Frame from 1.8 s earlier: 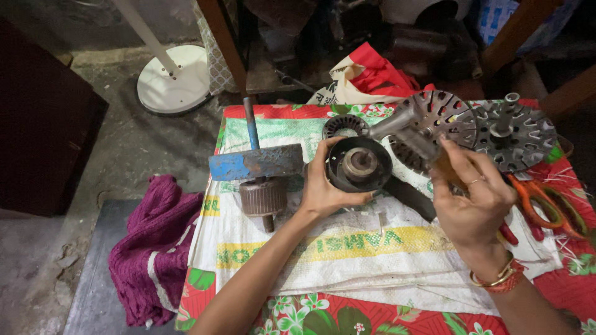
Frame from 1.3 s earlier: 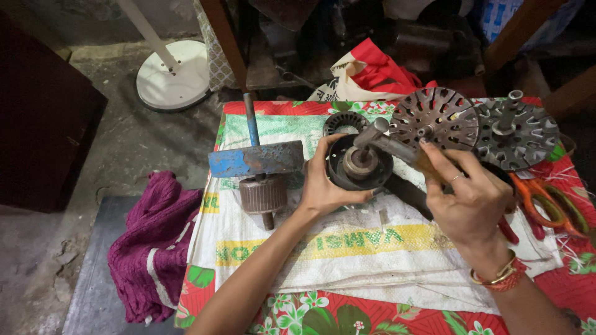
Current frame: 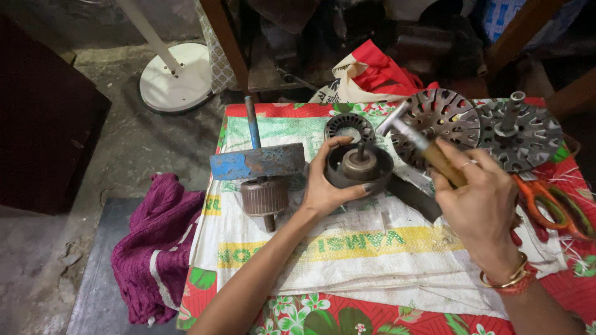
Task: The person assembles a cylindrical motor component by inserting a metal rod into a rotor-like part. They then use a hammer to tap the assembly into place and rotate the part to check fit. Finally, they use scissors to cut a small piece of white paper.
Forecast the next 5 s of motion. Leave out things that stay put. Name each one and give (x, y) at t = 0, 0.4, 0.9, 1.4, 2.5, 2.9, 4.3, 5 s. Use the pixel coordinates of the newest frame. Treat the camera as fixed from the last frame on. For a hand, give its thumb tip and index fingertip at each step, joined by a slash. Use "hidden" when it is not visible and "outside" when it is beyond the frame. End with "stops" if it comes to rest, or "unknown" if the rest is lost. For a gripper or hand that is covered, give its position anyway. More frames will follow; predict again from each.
wooden-handled hammer: (435, 155) (450, 189) (450, 189) (428, 181) (418, 168) (427, 170) (442, 169) (459, 164)
black motor housing with rotor and shaft: (359, 167) (358, 170) (369, 174) (363, 169) (361, 170) (367, 177) (370, 176) (370, 171)
left hand: (365, 190)/(348, 143) (338, 153)/(357, 153) (372, 198)/(356, 135) (370, 196)/(356, 140) (364, 176)/(352, 136) (375, 216)/(365, 147) (377, 206)/(365, 144) (378, 202)/(358, 150)
right hand: (438, 173)/(441, 141) (381, 207)/(385, 156) (398, 175)/(382, 179) (417, 187)/(425, 157) (421, 182)/(423, 155) (429, 176)/(433, 163) (438, 168)/(441, 154) (454, 157)/(458, 161)

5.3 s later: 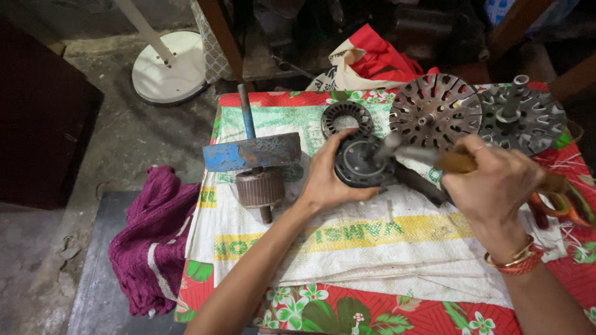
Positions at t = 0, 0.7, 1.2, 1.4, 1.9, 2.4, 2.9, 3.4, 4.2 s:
wooden-handled hammer: (452, 162) (428, 170) (460, 161) (442, 166) (447, 159) (426, 162) (436, 154) (417, 170) (452, 160)
right hand: (461, 154)/(462, 160) (435, 162)/(435, 156) (460, 147)/(463, 154) (456, 172)/(457, 156) (455, 163)/(457, 142) (433, 174)/(433, 146) (426, 164)/(435, 151) (412, 177)/(420, 162) (440, 164)/(459, 153)

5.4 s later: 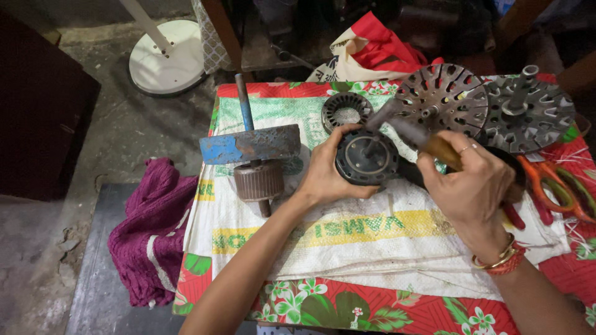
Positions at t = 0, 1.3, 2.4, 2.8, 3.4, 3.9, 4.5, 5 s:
wooden-handled hammer: (440, 149) (421, 153) (400, 189) (402, 188) (418, 180) (404, 174) (420, 166) (418, 173)
black motor housing with rotor and shaft: (367, 157) (343, 140) (345, 140) (349, 141) (350, 141) (353, 143) (360, 147) (359, 146)
left hand: (375, 188)/(360, 126) (308, 130)/(376, 137) (308, 135)/(359, 136) (310, 136)/(364, 137) (312, 132)/(370, 136) (313, 133)/(371, 137) (322, 136)/(372, 144) (320, 134)/(374, 141)
right hand: (425, 151)/(436, 137) (417, 164)/(425, 136) (385, 199)/(380, 179) (389, 200)/(381, 177) (403, 183)/(400, 157) (406, 180)/(411, 150) (416, 169)/(430, 138) (415, 180)/(424, 144)

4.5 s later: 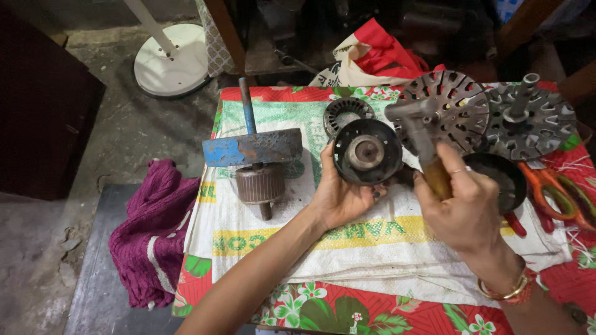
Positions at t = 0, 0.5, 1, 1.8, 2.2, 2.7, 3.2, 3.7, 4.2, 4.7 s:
wooden-handled hammer: (435, 173) (431, 180) (429, 176) (413, 199) stops
black motor housing with rotor and shaft: (367, 152) (366, 151) (367, 151) (351, 144) (352, 145) (350, 143) (353, 142) (342, 161) (348, 162) (349, 156)
slotted metal stator ring: (348, 114) (348, 114) (348, 114) (348, 114) (348, 114) (342, 112) (397, 62) (347, 150) (356, 145) (362, 140)
left hand: (329, 140)/(379, 149) (327, 138)/(381, 146) (330, 137)/(381, 145) (313, 135)/(366, 137) (316, 134)/(367, 139) (314, 133)/(369, 139) (316, 133)/(374, 138) (328, 136)/(369, 136) (323, 137)/(379, 138) (366, 164)/(375, 185)
right hand: (423, 176)/(438, 145) (422, 186)/(431, 151) (413, 182)/(422, 147) (379, 123)/(364, 86) (368, 134)/(335, 96) (365, 120)/(334, 103) (387, 95)/(405, 21) (356, 190)/(354, 106) (353, 177)/(369, 94) (361, 174)/(377, 84)

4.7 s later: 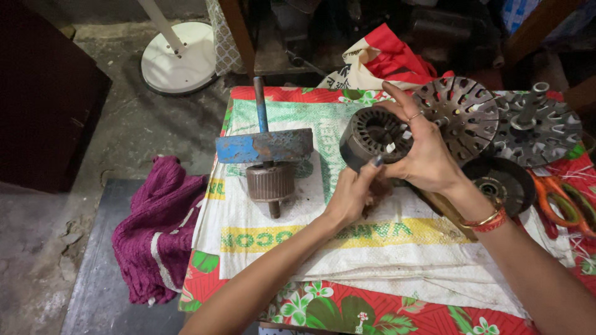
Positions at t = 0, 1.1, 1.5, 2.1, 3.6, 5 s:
wooden-handled hammer: (438, 203) (438, 203) (420, 175) (432, 168) (467, 174) (420, 192)
black motor housing with rotor and shaft: (357, 155) (359, 159) (365, 159) (367, 162) (362, 152) (368, 157)
slotted metal stator ring: (379, 137) (364, 140) (368, 143) (370, 145) (366, 131) (375, 137)
left hand: (374, 163)/(382, 184) (382, 171)/(338, 114) (388, 178)/(347, 114) (384, 180)/(349, 114) (385, 168)/(337, 107) (390, 177)/(346, 114)
right hand: (370, 173)/(389, 84) (382, 160)/(399, 93) (406, 186)/(418, 175) (421, 168)/(433, 159) (446, 172)/(462, 151) (412, 195)/(422, 167)

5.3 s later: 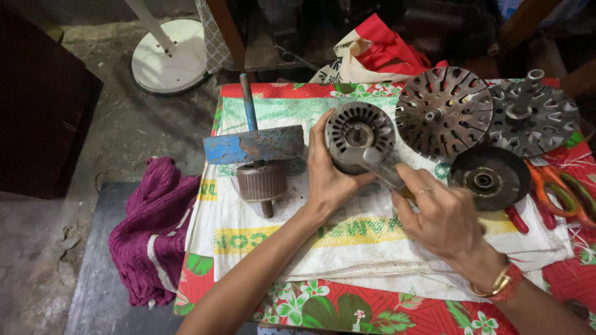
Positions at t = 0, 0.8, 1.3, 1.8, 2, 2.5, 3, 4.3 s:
wooden-handled hammer: (402, 186) (434, 164) (429, 154) (430, 140) (436, 147) (401, 161) (414, 164) (453, 154)
slotted metal stator ring: (359, 134) (364, 143) (364, 143) (381, 158) (374, 148) (362, 142) (358, 139) (356, 137)
left hand: (378, 171)/(329, 111) (382, 176)/(340, 112) (383, 177)/(343, 113) (385, 195)/(364, 125) (383, 185)/(353, 117) (380, 177)/(346, 113) (375, 175)/(338, 110) (375, 171)/(334, 109)
right hand: (403, 191)/(407, 166) (425, 165)/(439, 133) (417, 153)/(422, 119) (411, 141)/(415, 103) (413, 146)/(419, 111) (397, 171)/(391, 134) (401, 170)/(398, 128) (435, 160)/(436, 119)

